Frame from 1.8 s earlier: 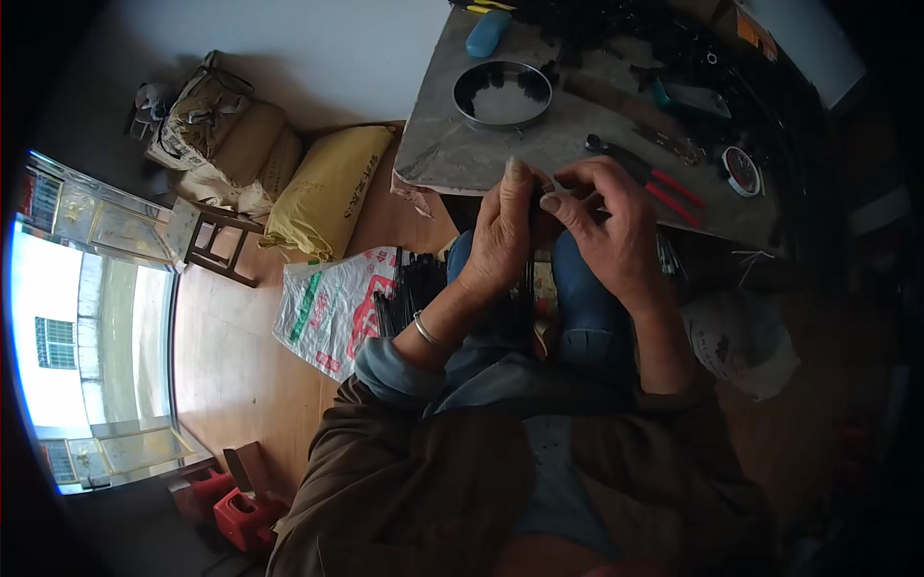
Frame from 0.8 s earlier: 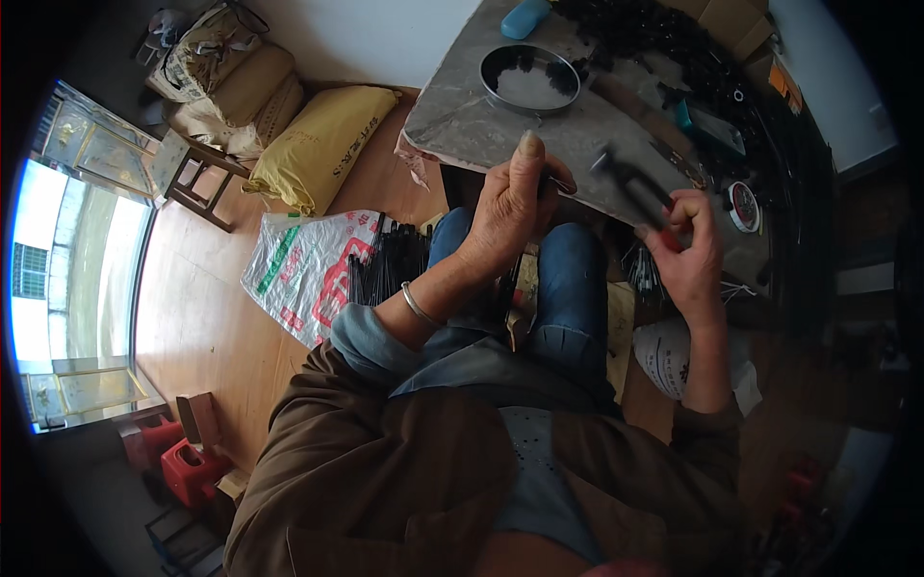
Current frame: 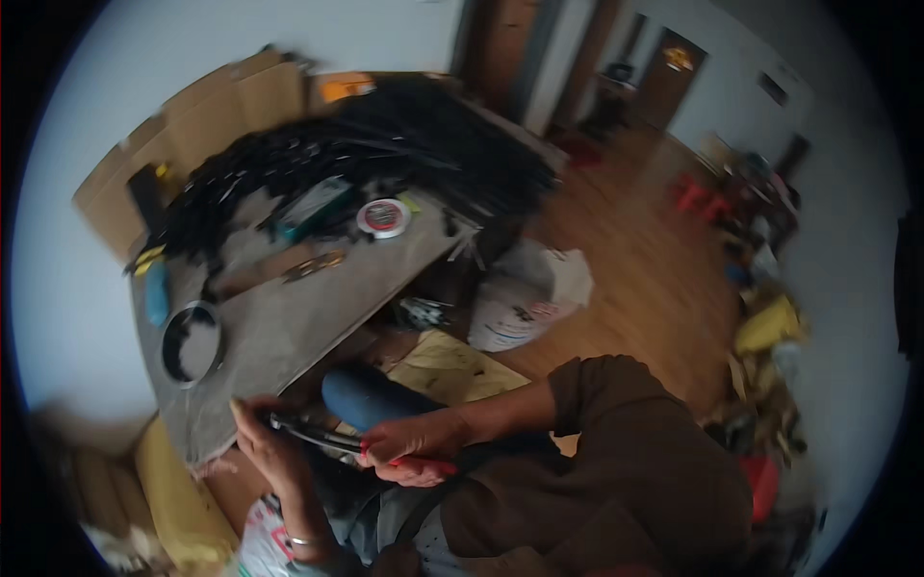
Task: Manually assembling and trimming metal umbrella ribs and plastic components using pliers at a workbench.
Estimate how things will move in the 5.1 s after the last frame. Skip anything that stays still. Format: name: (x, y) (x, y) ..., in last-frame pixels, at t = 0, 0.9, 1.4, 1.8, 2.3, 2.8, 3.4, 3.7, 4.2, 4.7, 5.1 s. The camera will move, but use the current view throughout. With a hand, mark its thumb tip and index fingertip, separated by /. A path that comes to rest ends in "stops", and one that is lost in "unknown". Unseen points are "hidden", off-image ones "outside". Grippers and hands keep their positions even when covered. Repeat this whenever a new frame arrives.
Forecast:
red-handled pliers: (344, 443) (361, 404) (353, 415) (364, 416) (348, 429) (342, 426) (346, 438) (355, 337) (370, 202) (388, 163) (395, 153)
bundle of black umbrella ribs with plastic hub: (296, 454) (313, 440) (311, 443) (307, 447) (300, 459) (298, 464) (304, 463) (281, 453) (295, 445) (298, 446) (306, 445)
left hand: (232, 403)/(274, 407) (253, 370)/(296, 382) (246, 386)/(286, 397) (236, 389)/(296, 391) (232, 396)/(291, 400) (233, 399)/(293, 409) (241, 396)/(298, 411) (224, 412)/(274, 414) (229, 402)/(278, 405) (233, 401)/(284, 403) (226, 410)/(281, 401)
right hand: (369, 460)/(395, 475) (380, 419)/(380, 406) (389, 437)/(376, 419) (409, 450)/(407, 434) (361, 432)/(361, 445) (363, 433)/(371, 448) (352, 439)/(390, 458) (362, 324)/(354, 311) (391, 206)/(397, 198) (395, 186)/(403, 183) (391, 180)/(404, 186)

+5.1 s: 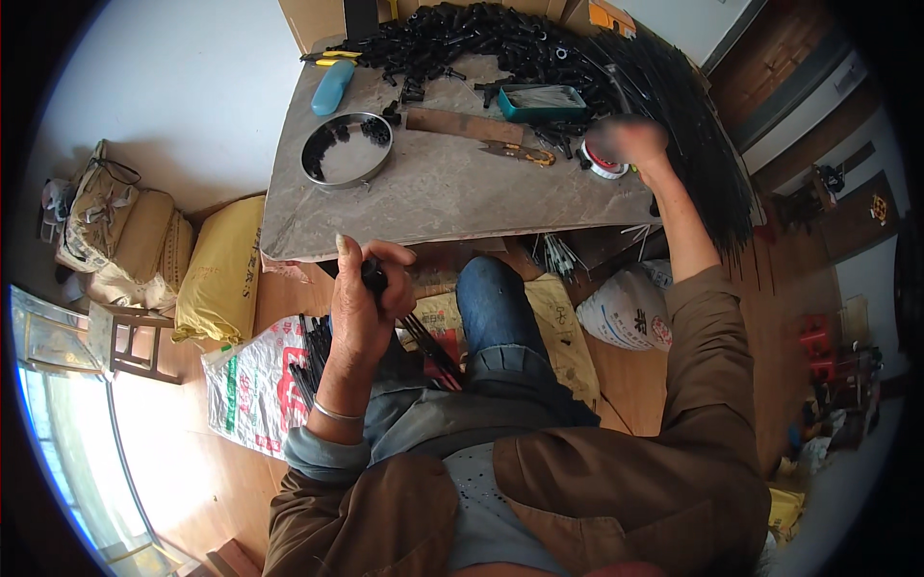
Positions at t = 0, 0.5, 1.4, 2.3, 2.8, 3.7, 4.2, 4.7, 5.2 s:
red-handled pliers: (625, 104) (500, 174) (388, 216) (389, 232) (386, 270) (449, 338) (478, 320) (435, 234) (501, 163)
bundle of black umbrella ribs with plastic hub: (404, 317) (421, 307) (396, 324) (400, 320) (397, 316) (403, 328) (411, 331) (353, 345) (301, 420)
left hand: (342, 238)/(407, 261) (387, 255)/(412, 226) (329, 280)/(357, 246) (335, 274)/(361, 241) (331, 272)/(360, 243) (323, 266)/(393, 292) (339, 255)/(398, 284) (265, 235)/(287, 218) (207, 302)/(199, 295)
right hand: (610, 124)/(618, 138) (475, 177)/(473, 201) (364, 237)/(370, 249) (368, 254)/(366, 267) (354, 284)/(355, 265) (436, 357)/(442, 358) (468, 343)/(465, 335) (451, 258)/(446, 233) (501, 177)/(511, 150)

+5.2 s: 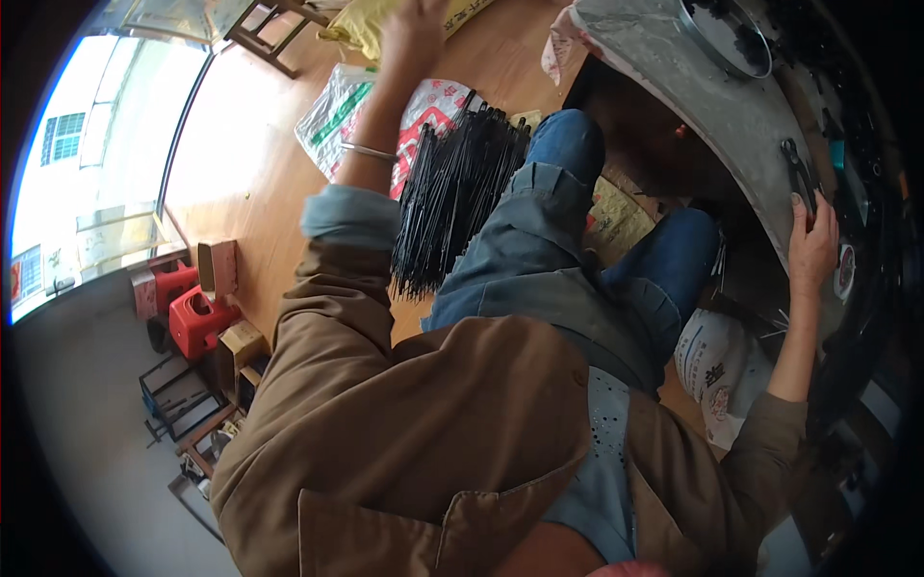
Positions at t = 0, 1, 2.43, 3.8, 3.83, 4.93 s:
red-handled pliers: (804, 192) (817, 225) stops
left hand: (450, 4)/outside (644, 57)/outside (723, 125)/(745, 86) (728, 130)/(749, 102) (729, 132)/(751, 103) unknown
right hand: (796, 199)/(814, 191) (870, 320)/(874, 325) (866, 330)/(868, 335) unknown

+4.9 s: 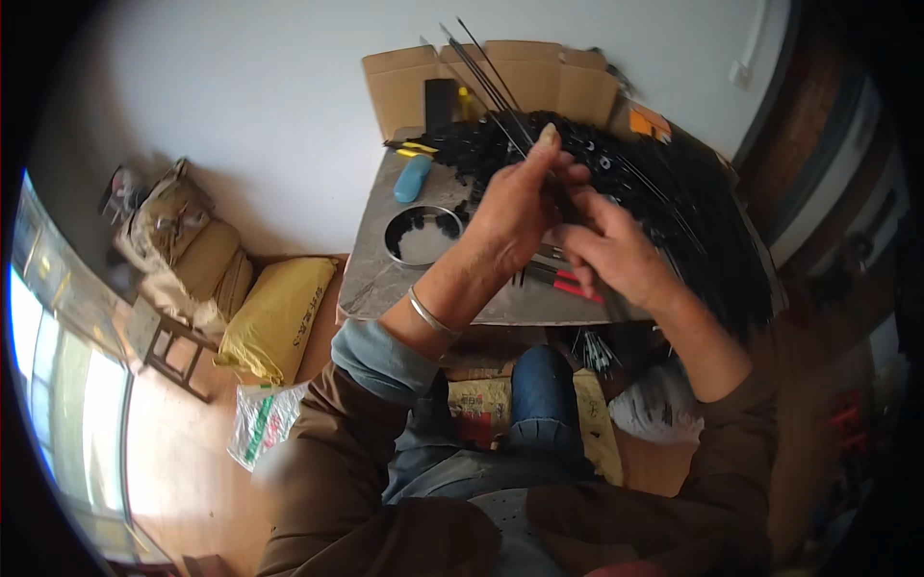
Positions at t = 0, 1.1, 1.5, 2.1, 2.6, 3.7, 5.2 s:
bundle of long black umbrella ribs: (546, 180) (521, 178) (544, 181) (500, 195) (531, 183) (498, 219) (517, 188)
left hand: (531, 131)/(560, 166) (530, 142)/(546, 156) (540, 149)/(558, 152) (503, 160)/(516, 164) (525, 135)/(553, 156) (518, 191)/(542, 196) (530, 162)/(539, 158)
right hand: (556, 230)/(554, 227) (700, 215)/(704, 216) (604, 167)/(601, 180) (604, 103)/(607, 133) (538, 184)/(546, 202) (586, 243)/(588, 234) (575, 214)/(577, 217)

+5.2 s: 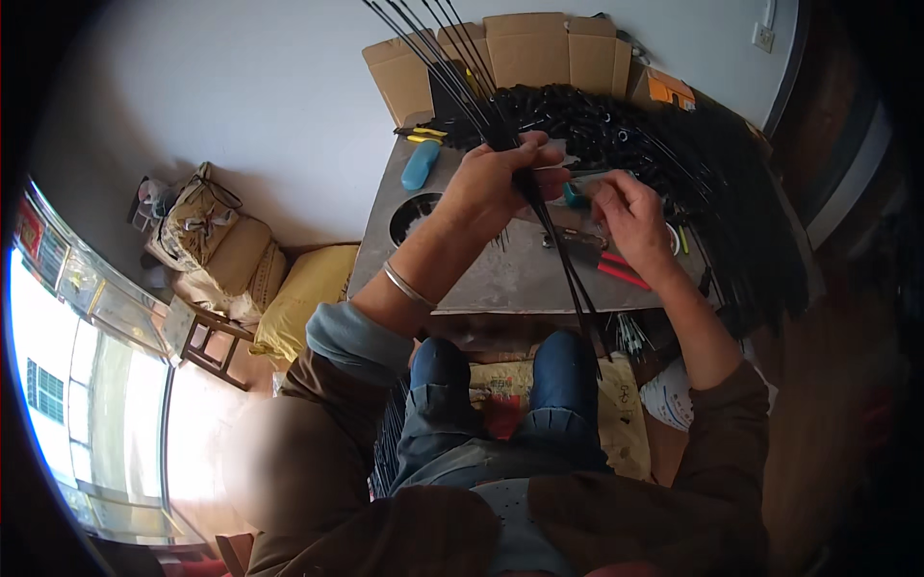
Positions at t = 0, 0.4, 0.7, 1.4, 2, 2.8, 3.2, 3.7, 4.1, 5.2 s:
bundle of long black umbrella ribs: (520, 173) (509, 195) (510, 234) (511, 256) (496, 270) (492, 256) (497, 257) stops
thin metal wire: hidden hidden hidden hidden hidden hidden (590, 131) (533, 206) (526, 205) (521, 207)
left hand: (531, 145)/(544, 139) (523, 181)/(544, 169) (519, 244)/(552, 239) (522, 288)/(536, 282) (507, 317)/(509, 232) (521, 223)/(534, 223) (525, 219)/(538, 218) (522, 215)/(536, 216) (528, 220)/(536, 217) (532, 260)/(534, 210)
right hand: (587, 199)/(591, 202) (602, 264)/(606, 237) (518, 239)/(504, 227) (517, 152)/(494, 149) (486, 253)/(472, 252) (613, 183)/(616, 180) (601, 148)/(603, 144) (559, 218)/(542, 202) (556, 209)/(541, 196) (530, 224)/(541, 202)

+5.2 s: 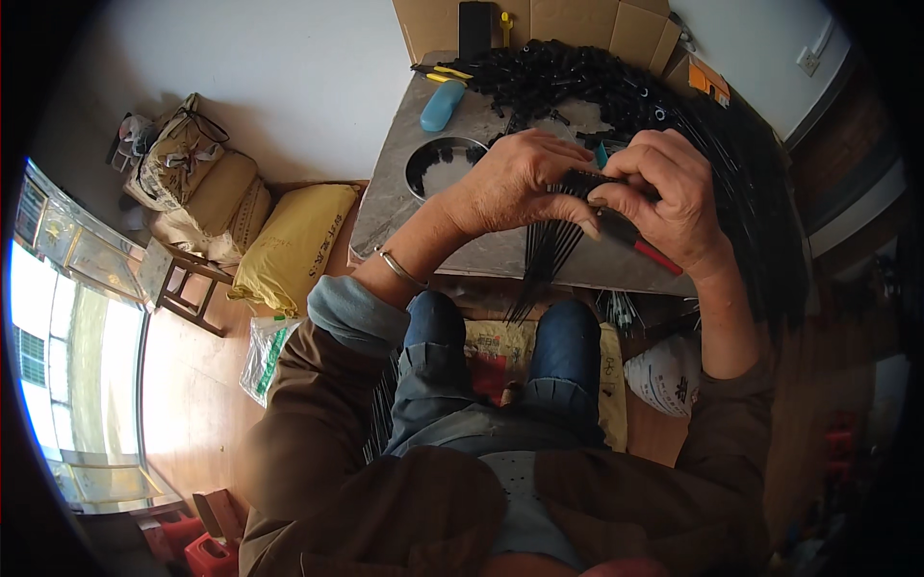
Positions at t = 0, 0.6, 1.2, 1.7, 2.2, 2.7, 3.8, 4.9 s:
bundle of long black umbrella ribs: (556, 231) (557, 231) (558, 246) (564, 232) (561, 217) (556, 243) (552, 253) (552, 255)
thin metal wire: hidden hidden hidden hidden hidden (641, 147) (564, 152) (565, 150)
left hand: (591, 235)/(595, 179) (586, 238)/(585, 190) (591, 254)/(589, 211) (552, 290)/(560, 218) (553, 288)/(552, 209) (545, 290)/(552, 215) stops
right hand: (597, 194)/(619, 174) (592, 197)/(624, 178) (561, 183)/(574, 158) (643, 88)/(631, 87) (597, 143)/(598, 137) (655, 141)/(656, 137) (570, 153)/(567, 148) (574, 154)/(570, 149)

